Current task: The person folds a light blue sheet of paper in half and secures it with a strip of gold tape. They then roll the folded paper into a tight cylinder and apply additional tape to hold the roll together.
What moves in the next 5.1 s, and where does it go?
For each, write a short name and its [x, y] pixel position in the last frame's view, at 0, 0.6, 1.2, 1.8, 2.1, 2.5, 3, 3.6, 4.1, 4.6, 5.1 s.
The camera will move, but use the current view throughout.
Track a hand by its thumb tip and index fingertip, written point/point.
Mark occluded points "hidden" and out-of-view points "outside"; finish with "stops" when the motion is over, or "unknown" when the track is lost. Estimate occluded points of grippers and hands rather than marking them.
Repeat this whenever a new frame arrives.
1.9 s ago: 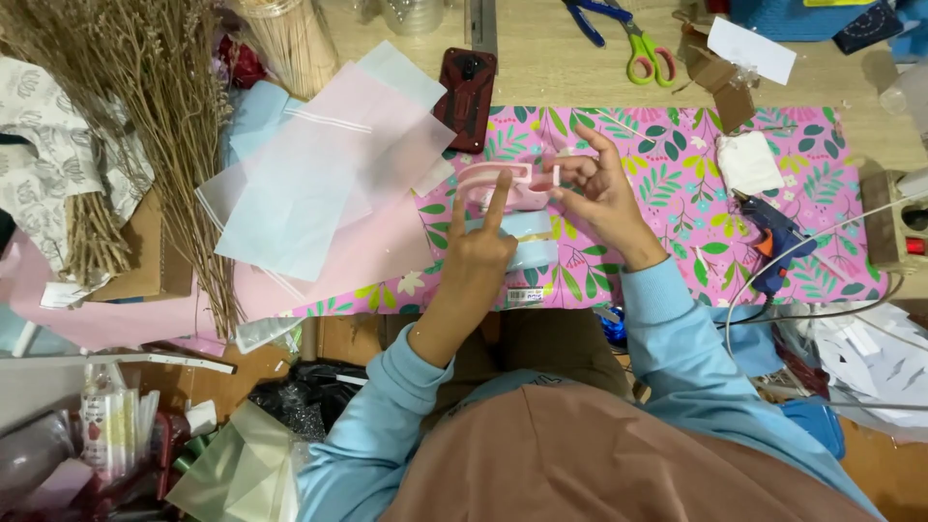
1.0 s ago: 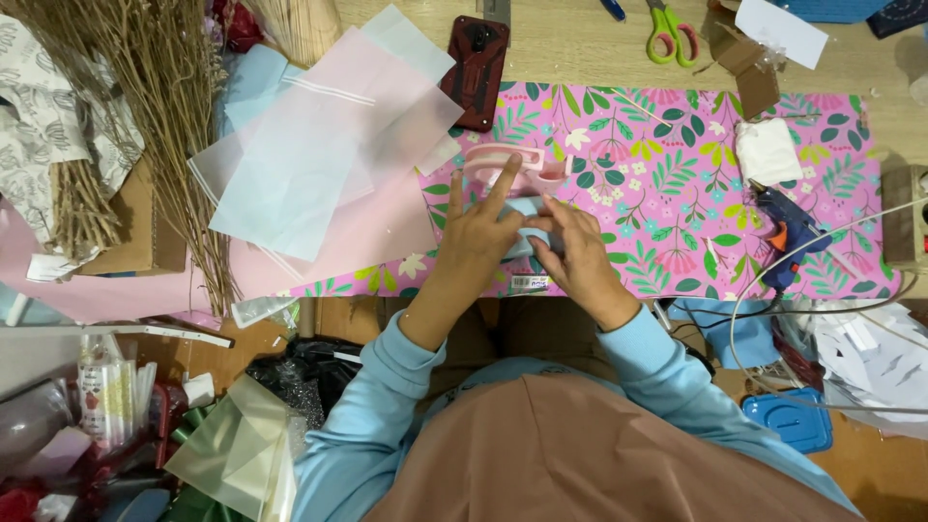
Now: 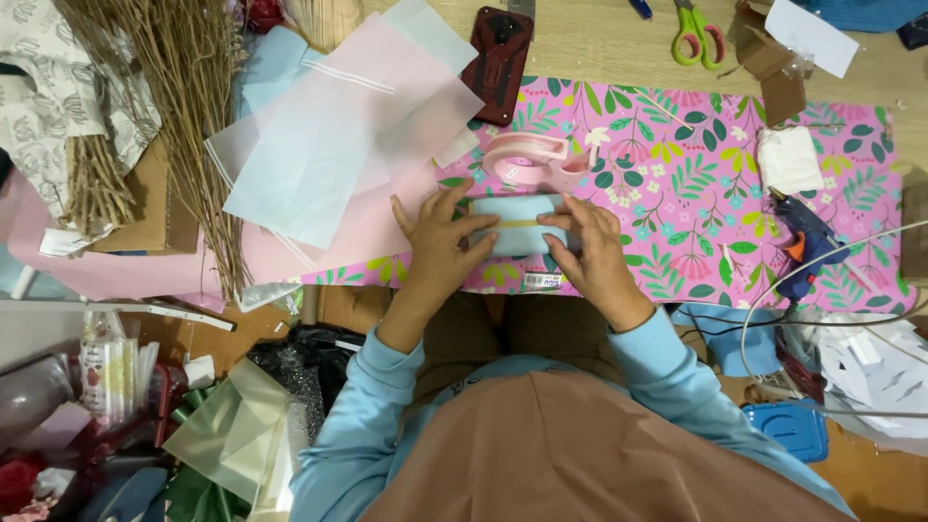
light blue paper-wrapped package with gold stripe: [516, 225] [516, 229] [526, 225] [532, 223] [532, 223] [533, 222] [536, 220] [540, 220] [538, 220] [531, 220] [528, 218]
left hand: [493, 234]/[492, 221] [499, 232]/[504, 226] [498, 230]/[499, 225] [502, 227]/[509, 219] [507, 238]/[511, 217] [503, 235]/[510, 215] [506, 233]/[512, 214] [510, 236]/[515, 215] [509, 238]/[511, 215] [504, 236]/[505, 213] [500, 232]/[501, 211]
right hand: [547, 235]/[565, 190] [523, 235]/[515, 219] [516, 224]/[504, 222] [523, 223]/[509, 221] [524, 222]/[511, 220] [524, 223]/[512, 220] [520, 228]/[511, 219] [517, 236]/[508, 219] [514, 239]/[505, 224] [505, 233]/[499, 218] [505, 232]/[498, 214]

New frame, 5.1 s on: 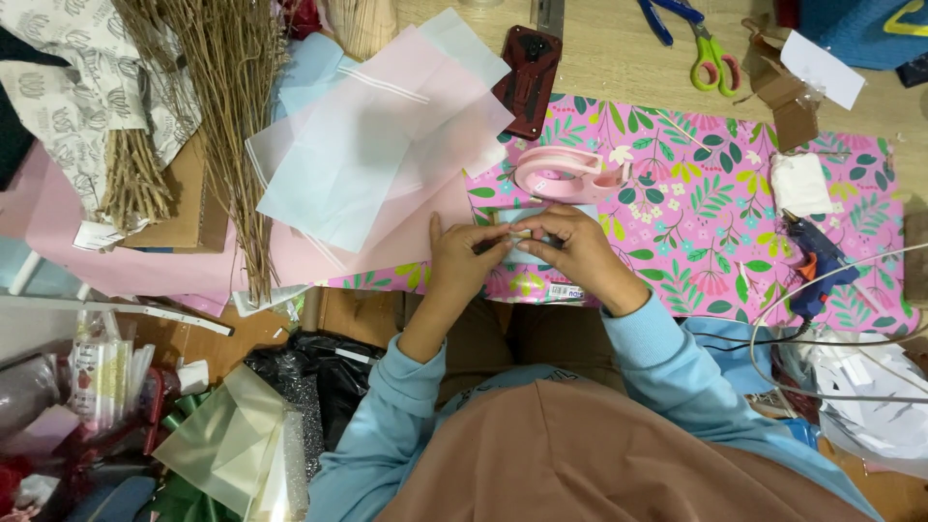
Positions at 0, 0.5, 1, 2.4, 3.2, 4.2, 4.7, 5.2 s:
light blue paper-wrapped package with gold stripe: [539, 233] [535, 236] [536, 235] [521, 250] [529, 268] [564, 276] [520, 236] [511, 237]
left hand: [511, 247]/[513, 226] [506, 241]/[509, 228] [507, 243]/[510, 229] [514, 274]/[490, 240] [518, 277]/[486, 222] [536, 296]/[528, 255] [519, 262]/[519, 266] [521, 286]/[514, 271]
right hand: [517, 246]/[512, 229] [524, 242]/[518, 219] [516, 236]/[520, 220] [577, 266]/[567, 242] [573, 284]/[569, 256] [573, 293]/[598, 239] [560, 275]/[554, 258] [537, 275]/[531, 262]

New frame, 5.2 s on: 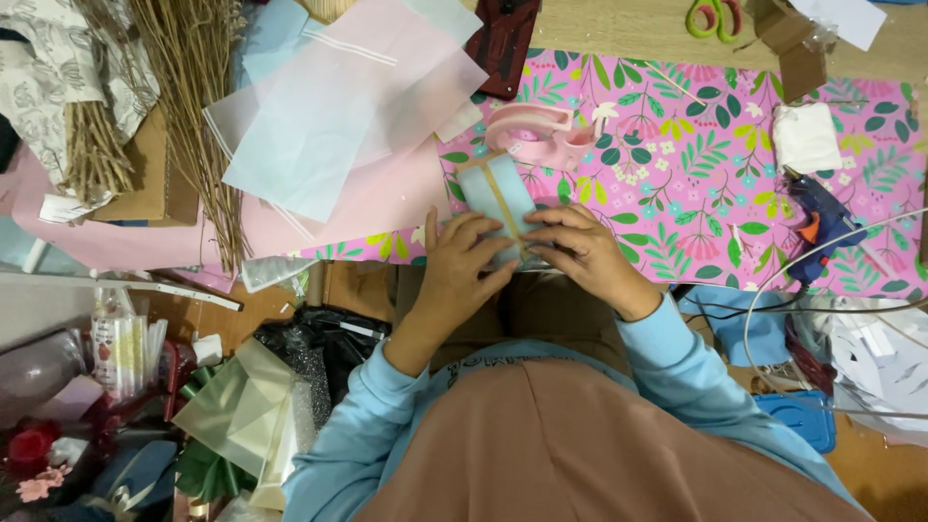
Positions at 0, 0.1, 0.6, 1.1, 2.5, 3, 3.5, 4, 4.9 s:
pink tape dispenser: [538, 135] [538, 135] [538, 135] [538, 135] [538, 135] [538, 135] [546, 127] [552, 118] [565, 113]
left hand: [514, 260]/[506, 245] [514, 256]/[508, 246] [512, 256]/[512, 244] [512, 258]/[511, 246] [513, 258]/[517, 254] [530, 235]/[527, 222] [529, 127]/[541, 99] [538, 127]/[549, 93] [535, 118]/[548, 86]
right hand: [530, 248]/[523, 235] [529, 251]/[523, 237] [524, 258]/[520, 237] [550, 252]/[544, 253] [539, 260]/[535, 244] [627, 130]/[630, 111] [592, 127]/[583, 124] [598, 125]/[588, 119] [627, 109]/[616, 113]

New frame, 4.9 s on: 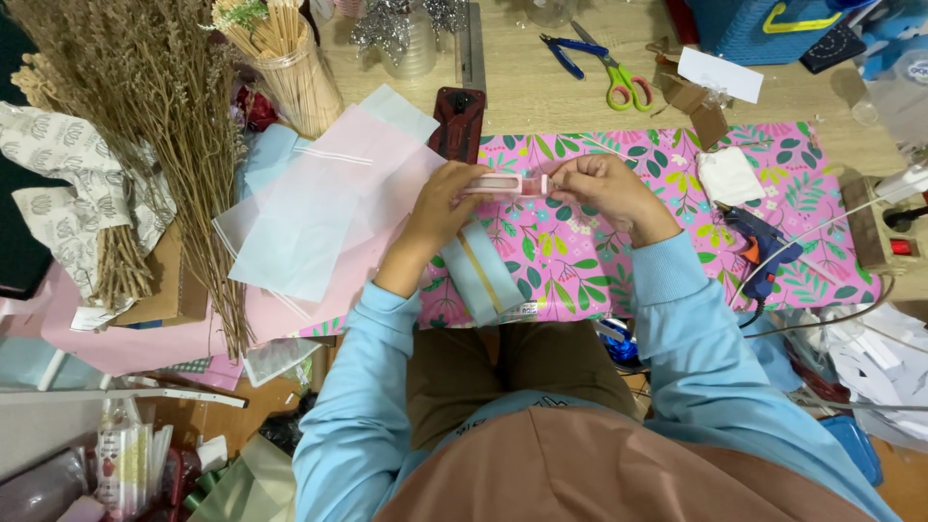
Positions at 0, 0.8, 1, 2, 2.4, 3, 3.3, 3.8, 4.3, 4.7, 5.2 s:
light blue paper-wrapped package with gold stripe: [480, 271] [480, 271] [480, 271] [480, 271] [465, 264] [457, 263] [453, 262] [449, 261] [451, 262] stops
pink tape dispenser: [503, 188] [498, 175] [496, 172] [484, 190] [468, 180] stops
left hand: [484, 195]/[489, 169] [489, 183]/[489, 158] [487, 176]/[487, 153] [485, 194]/[457, 136] [476, 306]/[472, 301] [472, 304]/[467, 303] [470, 302]/[473, 304] [465, 301]/[472, 305] [465, 304]/[475, 306] stops
right hand: [556, 178]/[550, 182] [542, 175]/[545, 169] [542, 166]/[547, 163] [554, 229]/[557, 223] [499, 297]/[495, 287] [487, 298]/[482, 278] [485, 298]/[479, 276] [503, 290]/[489, 277] [494, 293]/[482, 276] [503, 295]/[493, 265] [505, 304]/[507, 253]

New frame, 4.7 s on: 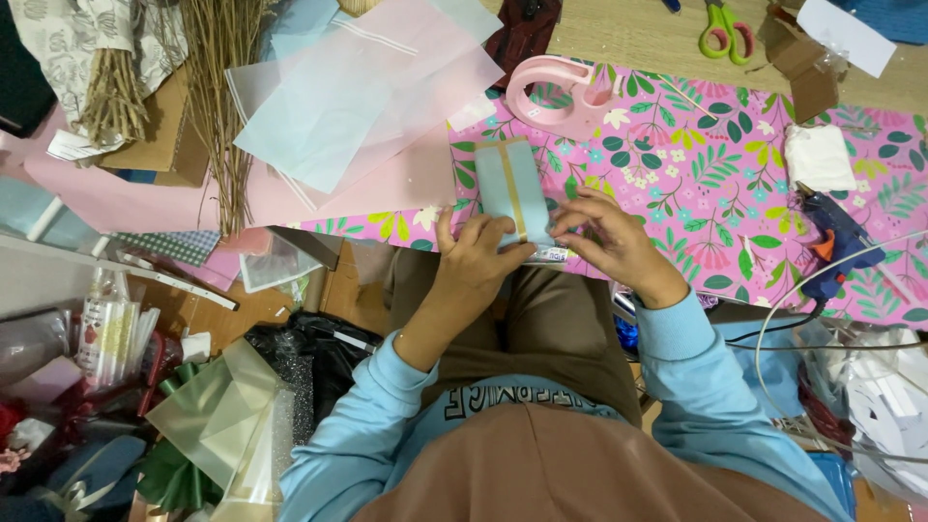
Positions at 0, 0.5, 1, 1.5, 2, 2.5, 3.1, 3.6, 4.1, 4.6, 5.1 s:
left hand: [517, 241]/[524, 248] [519, 241]/[526, 249] [519, 239]/[529, 245] [521, 240]/[527, 247] [516, 247]/[495, 237] [499, 257]/[506, 248] [496, 248]/[493, 251] [508, 245]/[524, 243] [510, 245]/[516, 242] [507, 248]/[517, 244] [512, 249]/[527, 240]
right hand: [555, 240]/[556, 204] [554, 250]/[574, 194] [549, 246]/[591, 191] [555, 242]/[582, 188] [526, 244]/[543, 195] [523, 237]/[540, 193] [525, 240]/[540, 193] [530, 245]/[541, 197] [566, 247]/[550, 213] [549, 245]/[535, 228] [540, 248]/[538, 211]

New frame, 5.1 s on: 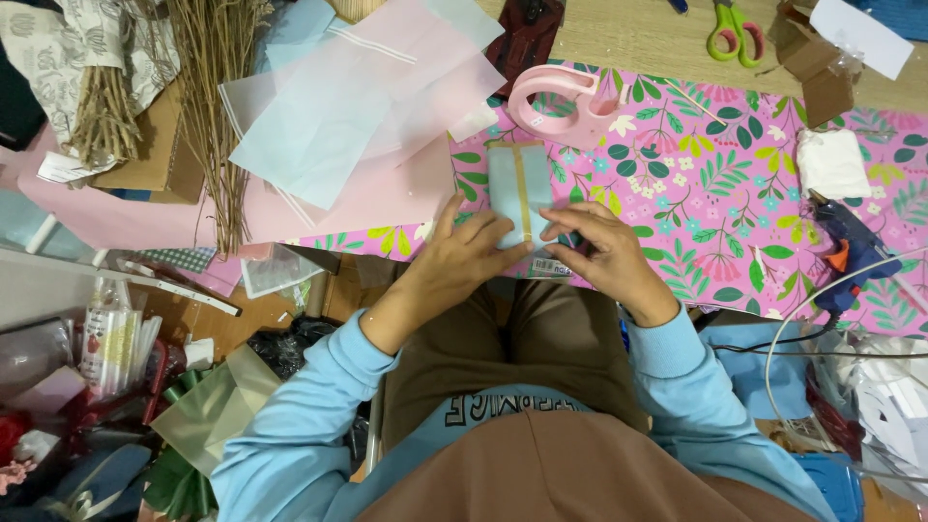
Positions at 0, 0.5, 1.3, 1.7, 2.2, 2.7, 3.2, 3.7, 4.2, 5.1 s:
left hand: [513, 251]/[528, 242] [508, 253]/[527, 243] [510, 251]/[518, 241] [511, 247]/[516, 244] [513, 254]/[509, 249] [510, 258]/[509, 250] [512, 265]/[516, 258] [511, 263]/[518, 254] [517, 251]/[519, 249] [521, 256]/[530, 251]

